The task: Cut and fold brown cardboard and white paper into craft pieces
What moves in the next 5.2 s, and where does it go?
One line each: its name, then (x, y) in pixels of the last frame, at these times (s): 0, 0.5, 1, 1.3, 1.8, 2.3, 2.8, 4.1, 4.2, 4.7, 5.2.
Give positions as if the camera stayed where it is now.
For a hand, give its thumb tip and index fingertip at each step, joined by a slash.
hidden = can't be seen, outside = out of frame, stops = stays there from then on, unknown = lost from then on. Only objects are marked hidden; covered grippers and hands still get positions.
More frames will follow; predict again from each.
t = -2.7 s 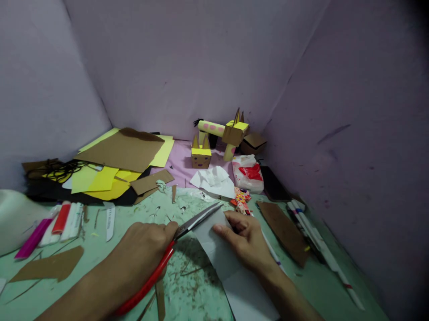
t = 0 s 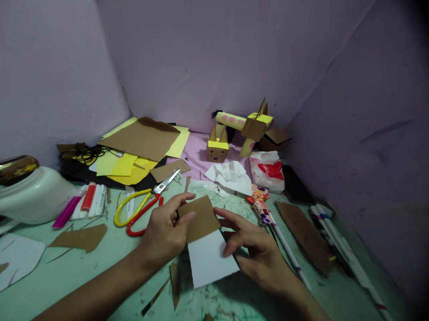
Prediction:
brown and white cardboard strip: (206, 237) (211, 236) (216, 236) (215, 241) (212, 218) (215, 230) (210, 218) (219, 237) (218, 236) (214, 238) (214, 253)
left hand: (192, 212)/(193, 198) (196, 228)/(211, 202) (209, 243)/(209, 248) (211, 239)/(201, 250) (193, 236)/(208, 202) (195, 220)/(208, 209) (199, 209)/(195, 229) (215, 230)/(212, 201) (220, 236)/(213, 215) (216, 230)/(206, 217) (214, 230)/(214, 208)
right hand: (226, 255)/(223, 260) (211, 254)/(222, 206) (218, 236)/(231, 239) (216, 235)/(223, 234) (233, 233)/(228, 232) (239, 248)/(230, 244) (227, 226)/(229, 225) (222, 237)/(219, 220) (220, 235)/(219, 220) (215, 235)/(215, 218) (214, 261)/(210, 242)

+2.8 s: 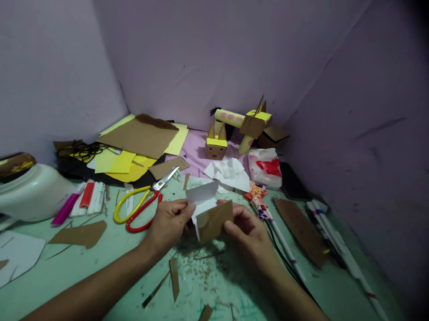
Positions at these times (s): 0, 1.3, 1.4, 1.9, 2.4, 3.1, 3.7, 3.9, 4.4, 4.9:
brown and white cardboard strip: (210, 214) (218, 232) (217, 231) (213, 233) (213, 248) (223, 234) (219, 228) (227, 229) (220, 219) (214, 215)
left hand: (198, 205)/(195, 225) (214, 226)/(211, 198) (220, 231)/(213, 211) (216, 225)/(206, 213) (214, 226)/(214, 204) (212, 224)/(209, 212) (199, 232)/(226, 223) (207, 236)/(217, 202) (205, 235)/(213, 196) (207, 233)/(206, 189)
right hand: (226, 221)/(228, 220) (221, 232)/(218, 216) (219, 230)/(218, 216) (214, 230)/(214, 214) (213, 255)/(210, 237) (252, 206)/(227, 196) (226, 249)/(219, 199) (236, 246)/(232, 209) (220, 245)/(228, 193) (220, 242)/(221, 195)

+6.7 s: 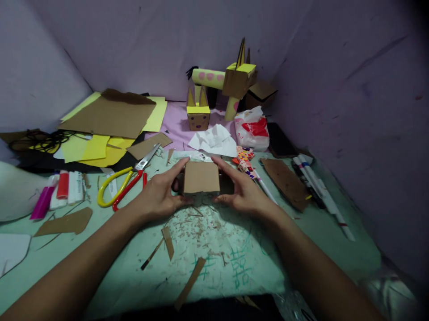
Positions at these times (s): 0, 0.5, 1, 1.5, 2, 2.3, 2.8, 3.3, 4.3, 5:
brown and white cardboard strip: (201, 178) (202, 179) (197, 168) (202, 187) (199, 190) (196, 186) (200, 195) (199, 202) (200, 204) (195, 202)
left hand: (192, 199)/(190, 158) (194, 199)/(190, 156) (188, 179)/(193, 178) (189, 178)/(203, 193) (189, 176)/(204, 192) (185, 176)/(202, 191) (192, 176)/(187, 198) (198, 201)/(194, 203) (192, 197)/(185, 199) (194, 189)/(190, 200)
right hand: (214, 200)/(211, 155) (213, 202)/(210, 154) (217, 185)/(211, 156) (204, 197)/(201, 170) (197, 206)/(194, 180) (195, 210)/(196, 173) (218, 188)/(206, 166) (220, 222)/(195, 173) (198, 197)/(203, 194) (197, 203)/(192, 197)

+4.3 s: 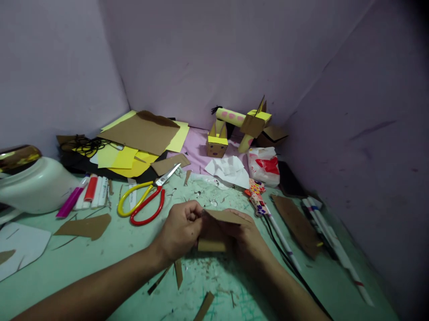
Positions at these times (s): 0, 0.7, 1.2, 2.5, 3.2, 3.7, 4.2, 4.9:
scissors with red and yellow handles: (148, 193) (148, 193) (148, 193) (148, 193) (148, 193) (153, 189) (166, 196) (193, 218)
brown and white cardboard strip: (217, 230) (214, 228) (209, 219) (223, 218) (229, 217) (229, 215) (233, 212) (234, 214)
left hand: (212, 223)/(204, 223) (214, 215)/(207, 225) (206, 202)/(198, 226) (216, 231)/(221, 222) (177, 196)/(172, 192) (149, 194)/(153, 183) (174, 192)/(174, 181) (183, 217)/(199, 204)
right hand: (216, 222)/(218, 221) (220, 229)/(212, 223) (215, 234)/(217, 231) (219, 222)/(226, 218) (230, 214)/(223, 213) (230, 212)/(224, 212) (234, 210)/(227, 209) (230, 214)/(223, 215)

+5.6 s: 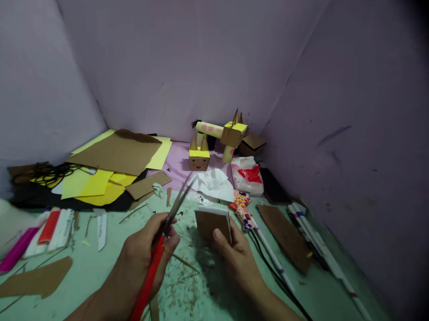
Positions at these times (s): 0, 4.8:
brown and white cardboard strip: (213, 226) (238, 296)
right hand: (213, 230)/(210, 212) (216, 249)/(223, 255)

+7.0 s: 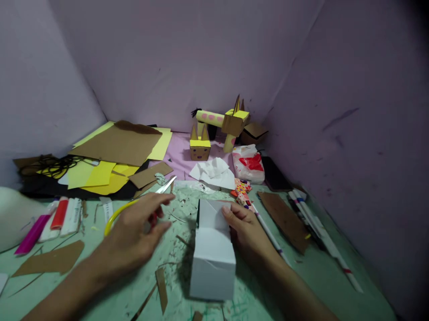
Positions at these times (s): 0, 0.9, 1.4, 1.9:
scissors with red and yellow handles: (144, 204) (139, 212) stops
brown and white cardboard strip: (214, 250) (200, 257) (206, 261) (197, 240)
left hand: (167, 212)/(169, 195) (191, 226)/(195, 211) (205, 242)/(204, 229) (195, 229)/(190, 216)
right hand: (220, 208)/(211, 210) (209, 245)/(210, 215) (197, 246)/(202, 223) (205, 257)/(201, 217)

